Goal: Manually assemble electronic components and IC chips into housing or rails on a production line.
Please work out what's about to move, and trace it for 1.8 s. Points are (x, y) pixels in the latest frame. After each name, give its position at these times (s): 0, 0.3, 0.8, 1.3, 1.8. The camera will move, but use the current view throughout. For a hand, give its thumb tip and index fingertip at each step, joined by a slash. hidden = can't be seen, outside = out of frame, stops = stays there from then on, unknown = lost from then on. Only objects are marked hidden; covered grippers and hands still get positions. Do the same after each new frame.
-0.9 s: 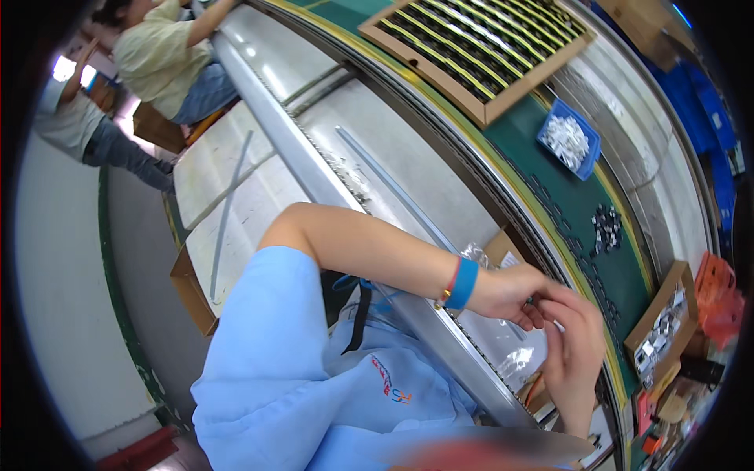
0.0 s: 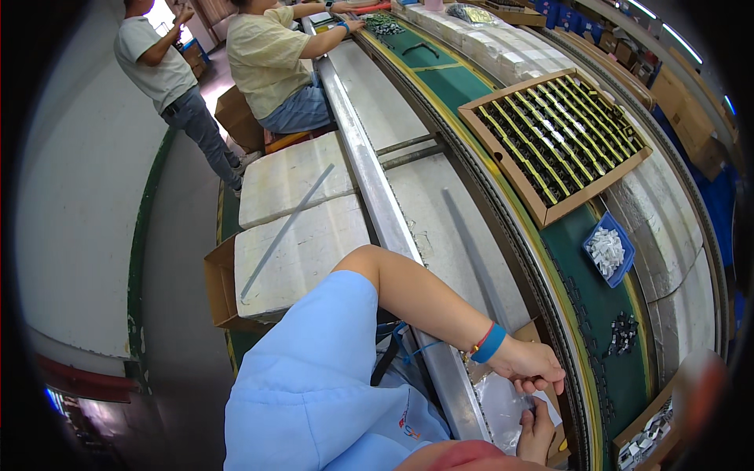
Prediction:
long gray plastic IC tube: (491, 294) (509, 278) (658, 368) (576, 440) (574, 445)
left hand: (561, 374)/(555, 391) (523, 418)/(520, 429) (556, 393)/(541, 417) (547, 407)/(542, 414) (544, 409)/(537, 418)
right hand: (526, 413)/(529, 402) (537, 413)/(537, 407) (554, 421)/(561, 406) (515, 414)/(525, 407) (522, 416)/(534, 406)

